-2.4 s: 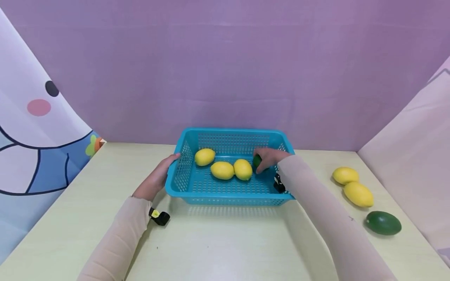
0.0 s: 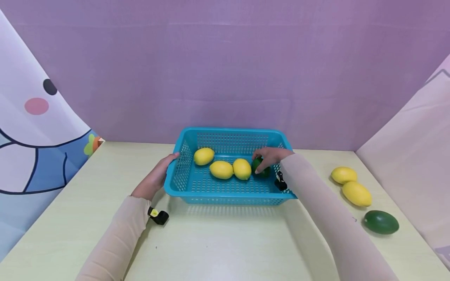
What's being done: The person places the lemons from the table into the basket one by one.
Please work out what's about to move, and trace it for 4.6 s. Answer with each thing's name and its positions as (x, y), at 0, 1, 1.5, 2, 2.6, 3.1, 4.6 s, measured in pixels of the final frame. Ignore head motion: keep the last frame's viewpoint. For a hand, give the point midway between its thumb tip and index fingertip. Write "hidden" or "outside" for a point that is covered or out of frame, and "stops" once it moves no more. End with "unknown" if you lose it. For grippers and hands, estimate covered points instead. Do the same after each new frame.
right hand: (252, 166) (256, 159) (262, 148) (269, 142) (283, 139) (293, 140) (324, 157)

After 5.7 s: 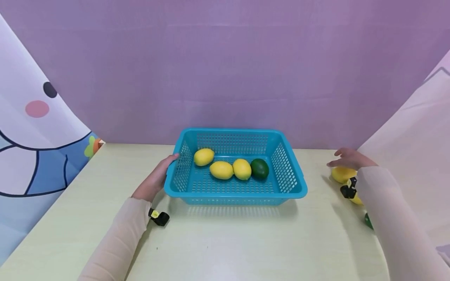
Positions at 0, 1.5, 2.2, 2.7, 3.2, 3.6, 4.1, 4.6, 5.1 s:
small yellow lemon: (344, 175) (343, 174) (343, 175) (343, 174) (343, 174) (342, 174) (344, 172) (344, 168) (337, 163)
right hand: (331, 160) (335, 173) (335, 176) (335, 177) (335, 177) (334, 176) (336, 175) (334, 168) (328, 164)

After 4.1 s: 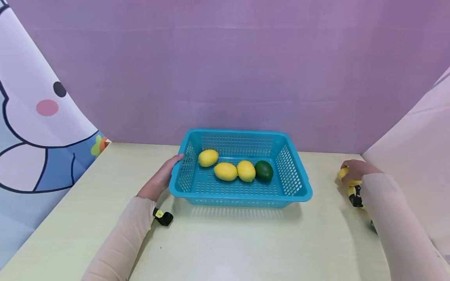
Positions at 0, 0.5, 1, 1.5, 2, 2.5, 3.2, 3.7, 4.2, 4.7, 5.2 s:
small yellow lemon: (350, 176) (350, 171) (343, 167) (336, 162) (332, 157) (326, 152) (321, 148) (315, 145) (309, 141) (299, 140) (286, 140)
right hand: (342, 178) (340, 172) (334, 167) (326, 163) (322, 159) (317, 154) (311, 150) (305, 147) (301, 144) (291, 142) (279, 142)

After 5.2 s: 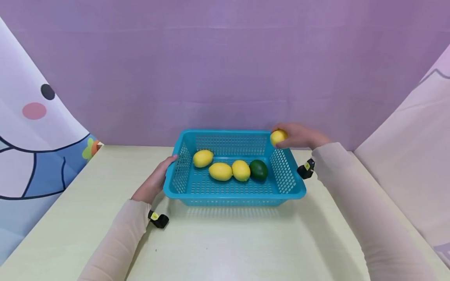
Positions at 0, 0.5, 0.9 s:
small yellow lemon: (280, 139) (268, 141) hidden
right hand: (273, 141) (261, 144) unknown

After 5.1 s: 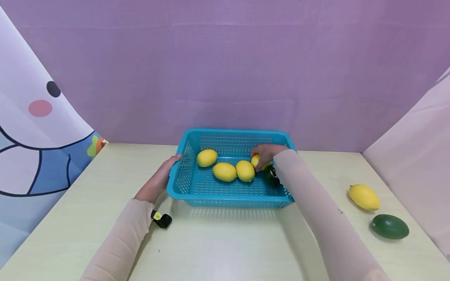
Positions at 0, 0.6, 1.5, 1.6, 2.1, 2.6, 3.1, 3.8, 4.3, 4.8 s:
right hand: (252, 164) (254, 160) (267, 149) (270, 148) (280, 145) (293, 143) (301, 150) (309, 159) (322, 166) (333, 176)

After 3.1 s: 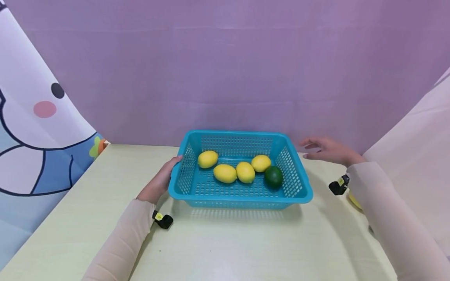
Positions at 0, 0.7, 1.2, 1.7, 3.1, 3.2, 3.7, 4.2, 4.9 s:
right hand: (301, 151) (308, 160) (321, 167) (332, 177) (348, 186) (350, 187) (353, 192) (352, 195) (352, 197)

